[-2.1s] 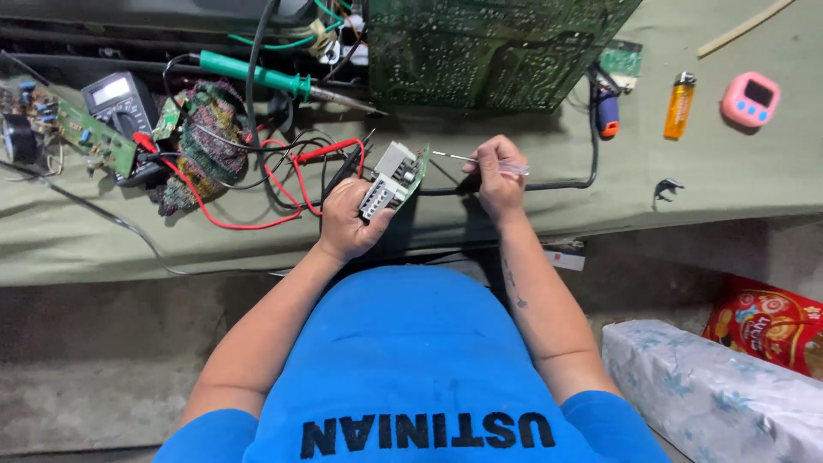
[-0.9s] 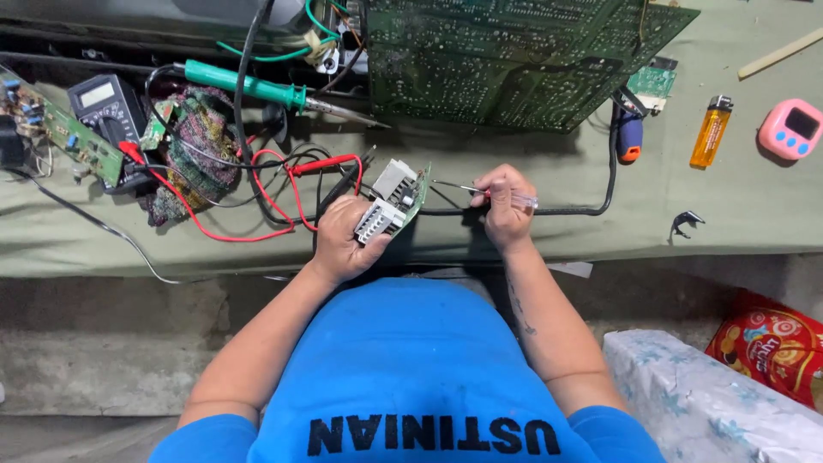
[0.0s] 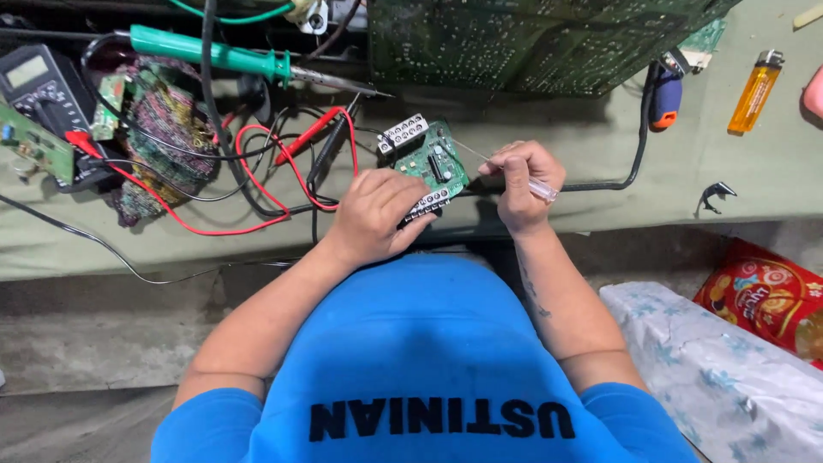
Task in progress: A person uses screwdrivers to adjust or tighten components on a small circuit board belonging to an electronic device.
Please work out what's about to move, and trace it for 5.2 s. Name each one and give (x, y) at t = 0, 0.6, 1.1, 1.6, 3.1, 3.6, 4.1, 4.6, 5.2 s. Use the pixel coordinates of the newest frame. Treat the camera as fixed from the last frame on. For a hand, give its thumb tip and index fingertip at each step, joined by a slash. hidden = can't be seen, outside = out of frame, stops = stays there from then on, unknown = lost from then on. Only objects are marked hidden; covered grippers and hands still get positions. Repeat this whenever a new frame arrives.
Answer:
small screwdriver with clear and red handle: (509, 172) (505, 175) (511, 168) (537, 160) (524, 154) (528, 153) (529, 154) (542, 151) (534, 174)
left hand: (435, 215)/(430, 189) (432, 214)/(427, 190) (428, 212)/(429, 193) (428, 210)/(426, 186) (427, 209)/(427, 186) (426, 209)/(427, 185) (428, 209)/(427, 184) (428, 211)/(428, 182) (430, 214)/(413, 188)
right hand: (511, 155)/(493, 166) (510, 152)/(489, 176) (491, 172)/(501, 164) (534, 154)/(515, 158) (517, 145)/(512, 151) (520, 144)/(515, 150) (525, 144)/(518, 150) (537, 141)/(529, 146) (557, 162)/(532, 167)

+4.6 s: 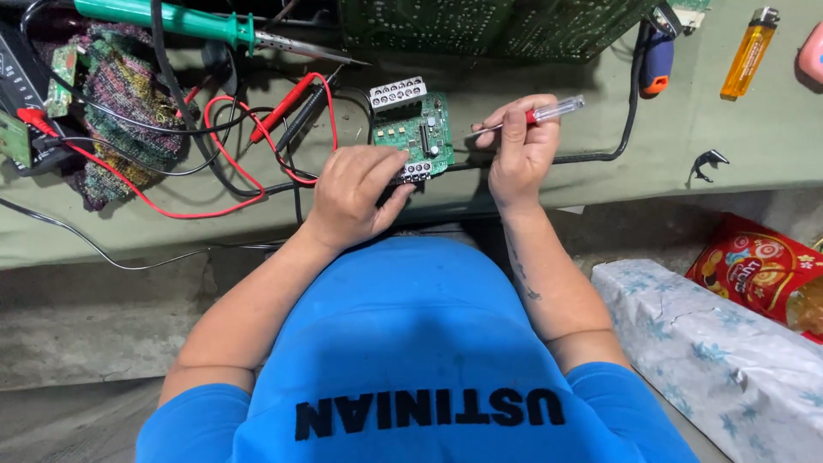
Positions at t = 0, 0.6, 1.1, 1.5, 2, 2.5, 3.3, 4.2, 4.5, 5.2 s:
small green circuit board with white terminal blocks: (410, 130) (408, 133) (412, 140) (407, 135) (408, 135) (404, 135) (411, 135) (412, 136) (426, 149) (403, 139)
small screwdriver with clear and red handle: (527, 117) (511, 146) (508, 138) (508, 139) (563, 114) (560, 97) (549, 106) (546, 117) (557, 133) (534, 128)
left hand: (410, 184)/(409, 153) (413, 188)/(394, 161) (404, 194)/(400, 181) (407, 190)/(399, 176) (409, 188)/(395, 169) (408, 188)/(396, 167) (410, 188)/(399, 165) (414, 184)/(402, 162) (430, 197)/(420, 171) (410, 193)/(402, 164)
right hand: (522, 106)/(514, 113) (542, 127)/(517, 135) (563, 121)/(529, 129) (545, 117)/(522, 123) (583, 88)/(596, 79) (608, 91)/(628, 70) (563, 92)/(590, 77) (556, 90)/(574, 81) (596, 98)/(607, 91) (651, 76)/(680, 66)

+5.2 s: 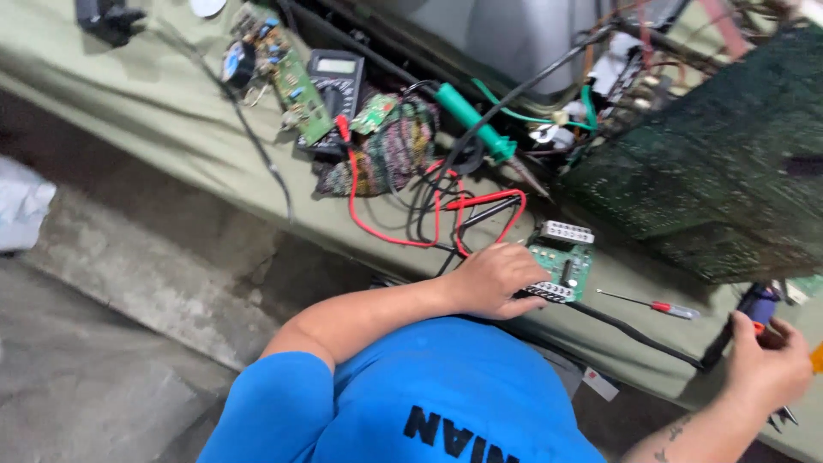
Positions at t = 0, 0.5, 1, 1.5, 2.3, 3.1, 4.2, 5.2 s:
large screwdriver with blue and orange handle: (759, 306) (770, 309) outside outside outside (815, 375) outside (811, 314)
left hand: (545, 303)/(548, 279) (542, 302)/(546, 279) (543, 300)/(546, 281) (541, 303)/(547, 284) (540, 305)/(545, 287) (539, 297)/(537, 270) (555, 285)/(554, 266) (554, 282)/(552, 264)
right hand: (739, 317)/(768, 322) (740, 309)/(762, 326) outside outside outside outside/(790, 343) outside/(782, 370) (782, 378)/(758, 301)

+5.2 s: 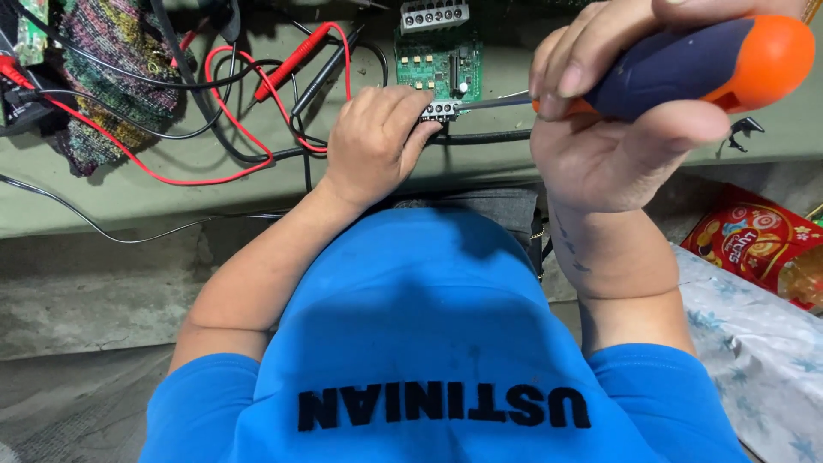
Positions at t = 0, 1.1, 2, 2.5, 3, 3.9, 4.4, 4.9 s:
small green circuit board with white terminal blocks: (437, 67) (441, 72) (436, 70) (444, 68) (442, 62) (445, 69) (487, 101) (481, 104)
large screwdriver with blue and orange handle: (643, 77) (595, 80) (559, 91) (598, 113) (618, 101) (612, 91) (652, 77) (544, 123)
left hand: (437, 119)/(424, 95) (439, 121)/(426, 97) (437, 121)/(426, 95) (439, 122)/(426, 95) (438, 120)/(427, 95) (433, 126)/(423, 91) (505, 130)/(535, 68) (542, 143)/(542, 108)
right hand: (710, 145)/(657, 16) (650, 161)/(539, 58) (632, 133)/(555, 33) (614, 194)/(655, 55) (806, 176)/outside (759, 119)/outside (669, 125)/(737, 11) (484, 260)/outside

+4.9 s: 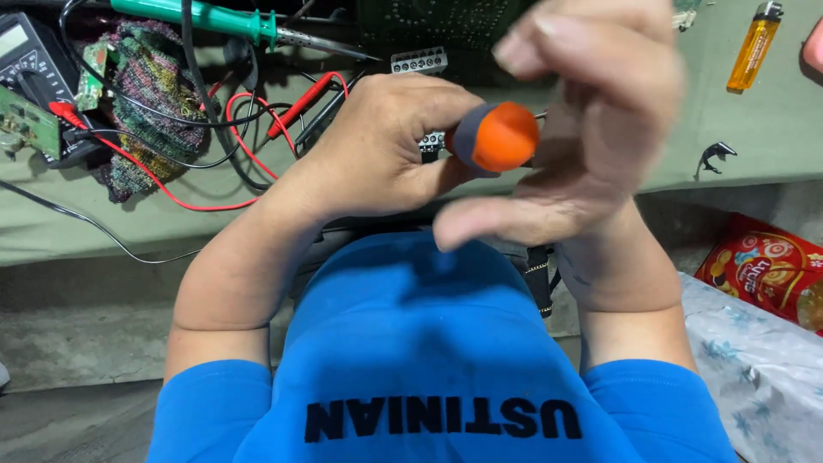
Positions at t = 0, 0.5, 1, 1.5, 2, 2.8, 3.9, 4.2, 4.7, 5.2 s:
large screwdriver with blue and orange handle: (486, 139) (498, 128) (512, 122) (518, 117) (499, 111) (487, 112) (513, 129) (515, 129) (516, 129) (522, 142)
left hand: (497, 159)/(497, 132) (480, 140)/(503, 100) (488, 141)/(495, 102) (493, 135)/(494, 99) (459, 139)/(496, 79) (473, 142)/(484, 95) (496, 147)/(502, 112) (502, 156)/(503, 106) (518, 145)/(509, 113) (494, 146)/(522, 121)
right hand: (439, 248)/(553, 31) (463, 210)/(533, 90) (465, 189)/(550, 93) (477, 180)/(592, 37) (502, 141)/(595, 39) (469, 156)/(546, 26) (535, 173)/(580, 102) (487, 172)/(538, 60) (480, 246)/(540, 123) (553, 222)/(548, 131)

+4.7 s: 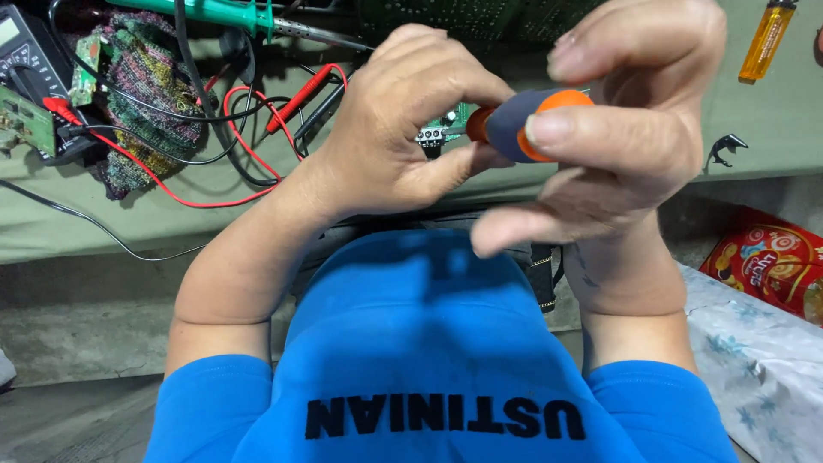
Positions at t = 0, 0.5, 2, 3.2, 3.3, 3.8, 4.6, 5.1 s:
large screwdriver with blue and orange handle: (517, 126) (523, 139) (502, 124) (599, 287) (593, 272) (563, 197) (514, 75) (483, 87)
left hand: (519, 143)/(510, 108) (494, 143)/(523, 117) (497, 164)/(498, 97) (503, 224)/(488, 200) (519, 180)/(506, 161) (559, 140)/(568, 117) (473, 123)/(463, 72) (479, 138)/(455, 98)
right hand: (479, 248)/(542, 120) (555, 224)/(550, 128) (485, 149)/(459, 75) (541, 365)/(463, 342) (531, 348)/(465, 345) (593, 244)/(542, 227) (587, 126)/(560, 106) (493, 42)/(483, 13)

